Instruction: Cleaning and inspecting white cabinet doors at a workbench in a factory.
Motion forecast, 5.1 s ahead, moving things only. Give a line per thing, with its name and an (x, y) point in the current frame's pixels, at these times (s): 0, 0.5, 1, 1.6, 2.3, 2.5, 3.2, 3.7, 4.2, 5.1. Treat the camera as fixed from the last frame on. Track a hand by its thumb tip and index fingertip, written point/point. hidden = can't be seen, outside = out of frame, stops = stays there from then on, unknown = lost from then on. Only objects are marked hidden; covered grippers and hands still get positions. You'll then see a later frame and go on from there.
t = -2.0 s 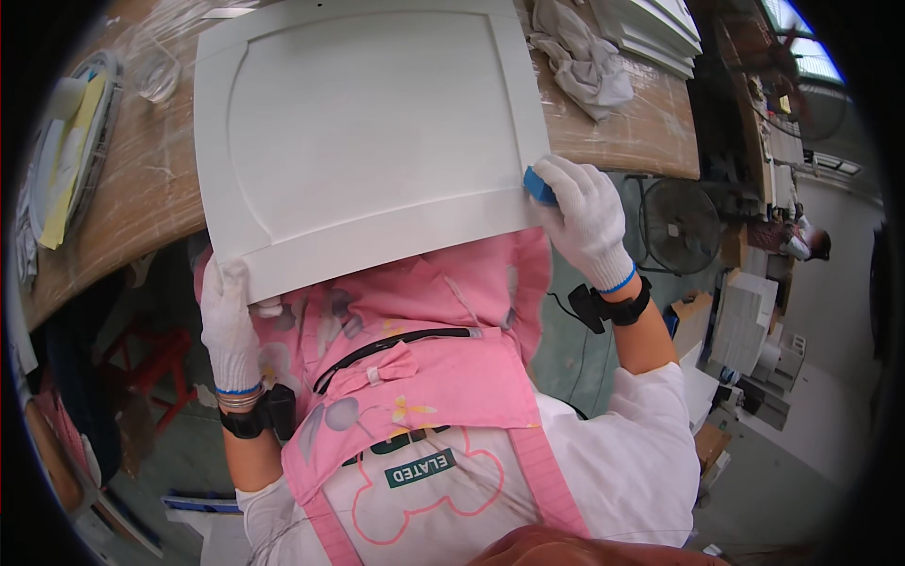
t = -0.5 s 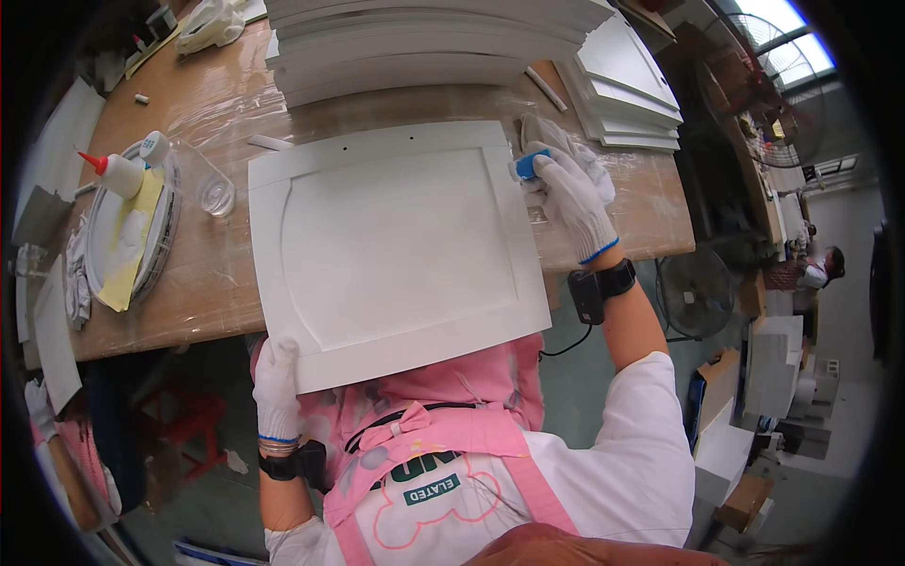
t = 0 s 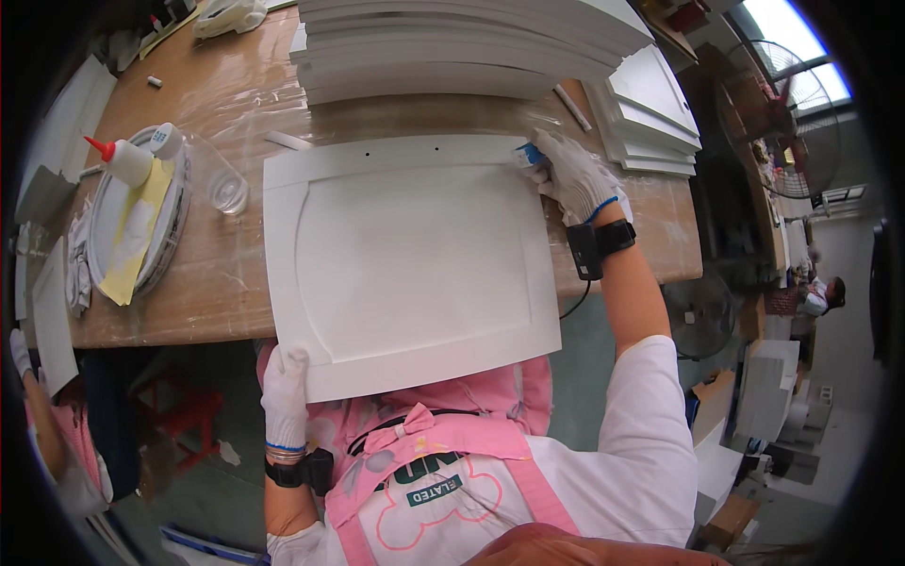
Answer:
small blue block: (529, 154) (519, 161) (512, 155) (520, 158) (520, 157) (516, 161) (516, 161) (516, 163) (507, 140) (480, 185)
right hand: (536, 134)/(537, 153) (512, 141)/(532, 151) (497, 154)/(521, 139) (513, 136)/(528, 142) (511, 134)/(527, 141) (509, 143)/(529, 147) (508, 139)/(528, 141) (514, 142)/(529, 145) (507, 127)/(515, 125) (482, 158)/(461, 186)

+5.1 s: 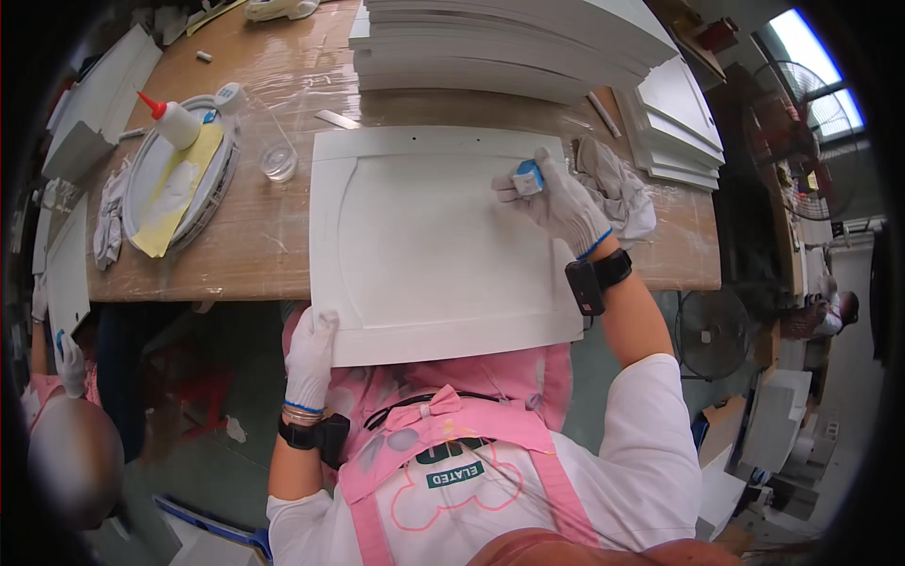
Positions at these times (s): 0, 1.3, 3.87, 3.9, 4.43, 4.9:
white cabinet door: (444, 241) (448, 235) (455, 290) (452, 289) (452, 281) (458, 287)
small blue block: (527, 177) (170, 206) stops
left hand: (329, 308)/(335, 305) (181, 211)/(160, 208) (313, 355)/(312, 329) (319, 361)/(317, 336) (290, 360)/(315, 348) (307, 347)/(328, 340)
right hand: (531, 153)/(509, 177) (566, 267)/(544, 294) (568, 313)/(581, 281) (566, 314)/(580, 284) (571, 313)/(560, 313) (584, 298)/(586, 284)

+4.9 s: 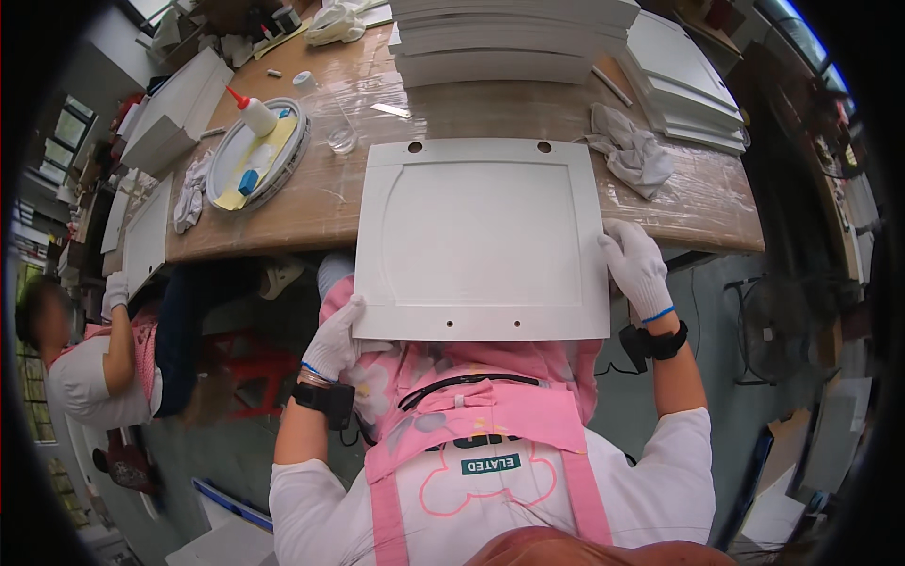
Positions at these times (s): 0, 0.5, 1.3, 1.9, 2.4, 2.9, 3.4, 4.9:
white cabinet door: (484, 233) (481, 237) (473, 241) (471, 254) (473, 258) (478, 253) (477, 252) (481, 263)
thin metal scraper blade: (392, 109) (392, 109) (425, 101) (575, 178) stops
left hand: (351, 298)/(372, 298) (386, 300)/(409, 292) (392, 306)/(414, 303) (384, 307)/(406, 300) (388, 322)/(405, 311) (394, 320)/(407, 309) (392, 318)/(410, 309) (382, 333)/(397, 321)
right hand: (603, 236)/(606, 227) (403, 108)/(414, 111) (422, 93)/(435, 103) (574, 191)/(589, 190) (571, 204)/(581, 194) (567, 194)/(577, 178) (568, 196)/(581, 185) (561, 201)/(572, 192)

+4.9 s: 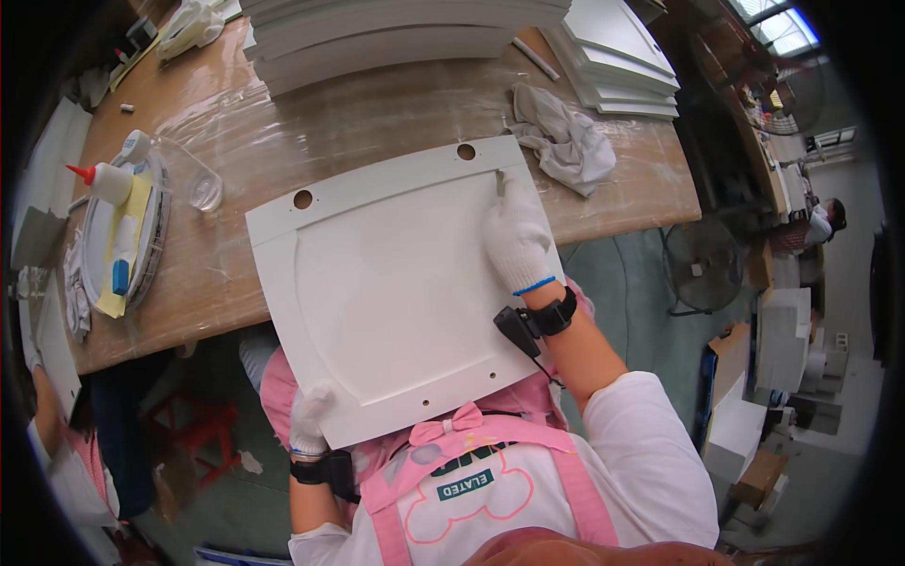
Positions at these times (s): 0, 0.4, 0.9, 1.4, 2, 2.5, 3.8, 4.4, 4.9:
white cabinet door: (403, 287) (402, 278) (407, 284) (405, 284) (409, 283) (413, 283) (400, 272) (405, 271) (408, 264)
thin metal scraper blade: (501, 183) (480, 180) (483, 183) (464, 186) (482, 181) (400, 198) (322, 351) (322, 376) (369, 381)
left hand: (319, 394)/(329, 375) (320, 389)/(330, 366) (331, 381)/(342, 363) (328, 381)/(340, 362) (331, 380)/(342, 362) (337, 377)/(345, 364) (340, 413)/(343, 372) (341, 411)/(346, 372) (284, 375)/(334, 344)
right hand: (489, 208)/(500, 193) (484, 214)/(487, 187) (479, 208)/(486, 186) (465, 223)/(470, 201) (480, 206)/(484, 189) (417, 236)/(417, 215) (370, 353)/(331, 341) (366, 372)/(335, 366) (412, 402)/(378, 374)

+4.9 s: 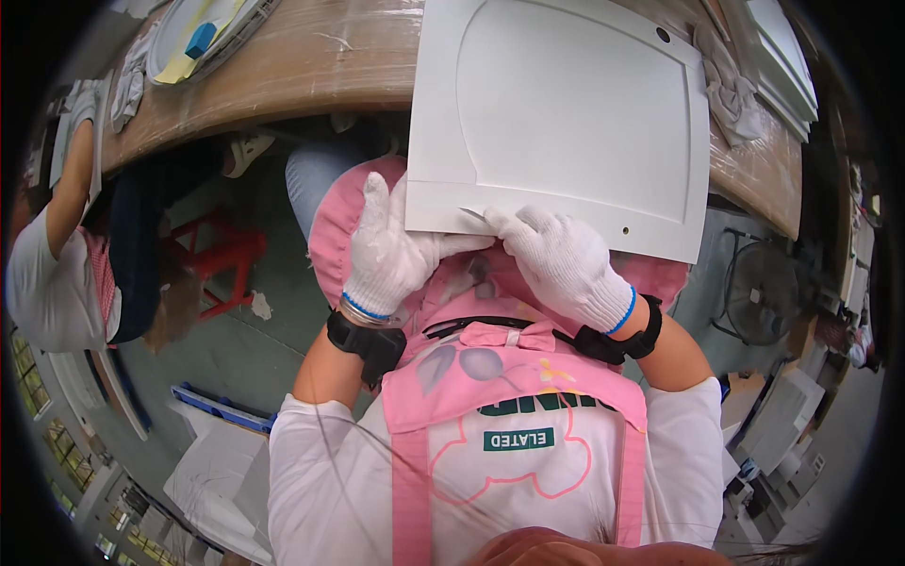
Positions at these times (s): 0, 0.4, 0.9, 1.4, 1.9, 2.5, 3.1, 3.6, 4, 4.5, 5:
white cabinet door: (566, 110) (568, 115) (569, 112) (587, 124) (591, 122) (577, 110) (569, 66) stops
thin metal scraper blade: (474, 215) (464, 228) (464, 223) (680, 221) (663, 233) (716, 51) outside stops
crumpled white rag: (730, 91) (730, 91) (730, 91) (730, 91) (730, 91) (730, 91) (730, 91) (749, 112) (670, 104) (664, 94) (661, 94)
clear plastic bottle: outside outside outside outside outside outside outside outside (314, 49) (339, 203) (346, 200)
left hand: (372, 172)/(446, 161) (382, 175)/(449, 163) (381, 179)/(445, 162) (404, 187)/(428, 176) (390, 188)/(413, 176) (392, 185)/(415, 169) (364, 91)/(347, 87) outside (349, 81)/(296, 17) (335, 194)/(359, 141) (353, 191)/(381, 141)
right hand: (509, 261)/(486, 212) (503, 274)/(480, 222) (499, 264)/(477, 220) (676, 252)/(682, 227) (673, 260)/(678, 242) (729, 76)/(712, 71) (730, 38)/(740, 30) (758, 104)/(751, 96) (674, 89)/(673, 57) (658, 70)/(666, 57) (656, 68)/(664, 56)

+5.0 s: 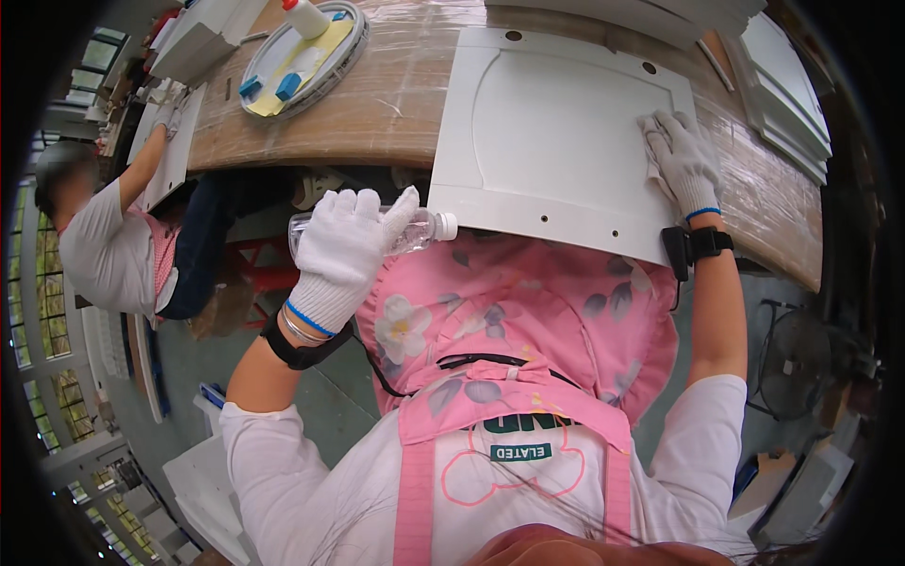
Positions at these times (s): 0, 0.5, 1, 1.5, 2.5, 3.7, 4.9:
crumpled white rag: (658, 153) (657, 147) (656, 150) (656, 151) (661, 149) (462, 217) (466, 141)
clear plastic bottle: (375, 232) (377, 143) (364, 164) (384, 84) (411, 47) (396, 44) (396, 44)
left hand: (383, 228)/(406, 193) (386, 134)/(404, 99) (376, 153)/(392, 117) (391, 75)/(407, 46) (411, 57)/(405, 21) (440, 175)/(482, 166) (453, 181)/(496, 171)
right hand: (650, 128)/(661, 116) (653, 127)/(661, 121) (653, 130)/(662, 120) (652, 132)/(660, 121) (662, 156)/(669, 124) (480, 239)/(458, 218) (450, 121)/(444, 102)

